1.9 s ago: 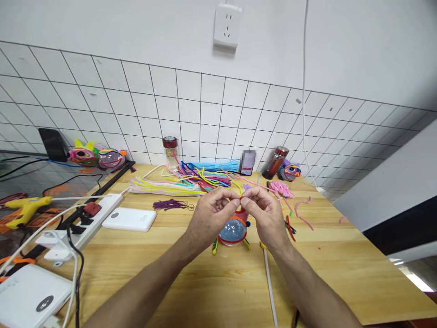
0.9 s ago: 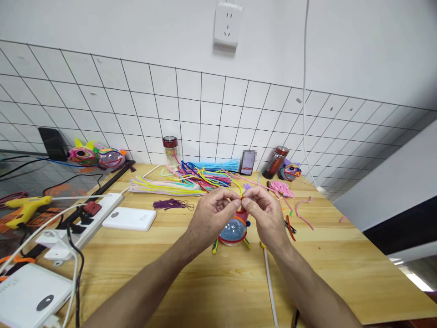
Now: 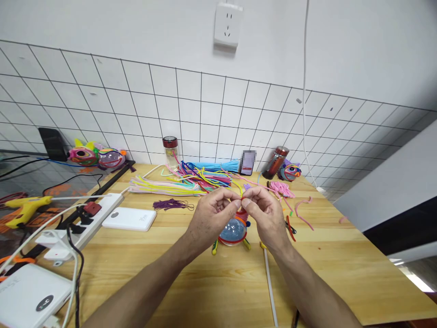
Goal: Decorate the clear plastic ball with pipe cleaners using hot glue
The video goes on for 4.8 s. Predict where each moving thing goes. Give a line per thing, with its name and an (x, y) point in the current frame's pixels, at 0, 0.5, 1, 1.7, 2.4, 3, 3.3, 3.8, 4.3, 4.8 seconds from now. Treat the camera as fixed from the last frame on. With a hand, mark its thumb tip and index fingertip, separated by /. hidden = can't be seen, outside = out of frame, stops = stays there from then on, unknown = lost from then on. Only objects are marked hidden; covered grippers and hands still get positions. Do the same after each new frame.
red pipe cleaner loop: (242, 205) (242, 205) (249, 200) (253, 201) (251, 204) (249, 205) stops
left hand: (243, 203)/(241, 203) (245, 205)/(241, 204) (242, 201)/(239, 201) (244, 208)/(242, 195) (253, 216)/(249, 198) (252, 217)/(247, 215) (254, 218)/(248, 217) (248, 207)/(242, 210) (248, 206)/(240, 210) (260, 227)/(252, 213)
right hand: (239, 199)/(243, 199) (240, 199)/(243, 201) (251, 191)/(251, 194) (254, 192)/(256, 193) (251, 195)/(252, 197) (251, 196)/(253, 199) (250, 197)/(252, 200) (247, 200)/(248, 204) (248, 200)/(250, 204) (251, 197)/(253, 199)

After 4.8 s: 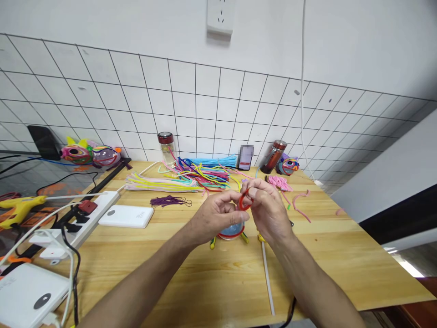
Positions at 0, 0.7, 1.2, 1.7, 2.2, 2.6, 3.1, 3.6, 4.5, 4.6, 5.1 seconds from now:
red pipe cleaner loop: (244, 200) (246, 200) (242, 198) (245, 198) (249, 196) (248, 197) (246, 196) (241, 196) (234, 195) stops
left hand: (256, 220)/(248, 207) (257, 216)/(253, 211) (248, 205)/(245, 202) (245, 204)/(247, 205) (246, 204)/(246, 206) (240, 203)/(242, 199) (233, 198)/(234, 201) (232, 201)/(229, 211) (227, 184)/(221, 196) (226, 182)/(221, 195) (231, 188)/(225, 196)
right hand: (247, 190)/(249, 193) (246, 189)/(247, 191) (246, 194)/(247, 199) (246, 197)/(247, 200) (245, 198)/(245, 198) (242, 199)/(244, 193) (237, 198)/(240, 190) (232, 203)/(231, 193) (241, 191)/(242, 187) stops

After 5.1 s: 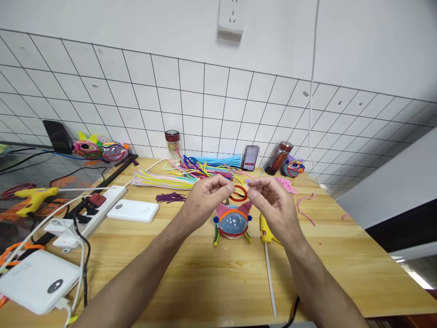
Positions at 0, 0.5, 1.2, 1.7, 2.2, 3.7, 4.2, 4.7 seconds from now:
red pipe cleaner loop: (238, 193) (238, 192) (236, 193) (234, 198) (242, 190) (237, 193) (238, 192) (246, 207)
left hand: (238, 187)/(231, 195) (237, 186)/(237, 194) (235, 189)/(240, 193) (237, 191)/(241, 195) (241, 197)/(238, 175) (239, 204)/(237, 190) (231, 194)/(229, 201) (243, 205)/(240, 213)
right hand: (247, 191)/(246, 187) (241, 191)/(244, 198) (238, 189)/(241, 197) (242, 195)/(243, 202) (248, 185)/(246, 193) (240, 188)/(243, 194) (239, 191)/(243, 194) (248, 202)/(247, 205)

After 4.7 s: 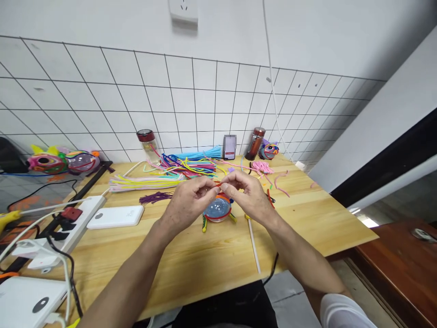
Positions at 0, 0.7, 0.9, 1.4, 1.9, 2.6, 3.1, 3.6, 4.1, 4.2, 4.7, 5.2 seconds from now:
red pipe cleaner loop: (221, 190) (228, 201) (230, 201) (229, 205) (225, 208) (229, 204) (227, 202) (225, 200) (222, 204) stops
left hand: (217, 188)/(215, 195) (205, 208)/(204, 214) (195, 212)/(192, 220) (214, 223)/(200, 201) (222, 219)/(209, 200) (227, 214)/(215, 194) (225, 211)/(209, 190) (226, 214)/(212, 191) (228, 215)/(214, 191) (228, 216)/(214, 190) (228, 217)/(214, 191) (216, 207)/(214, 189)
right hand: (221, 184)/(221, 187) (233, 196)/(236, 201) (234, 198)/(237, 202) (233, 203)/(236, 205) (230, 205)/(230, 207) (236, 200)/(235, 203) (233, 198)/(234, 200) (229, 197)/(232, 199) (228, 201)/(227, 201) stops

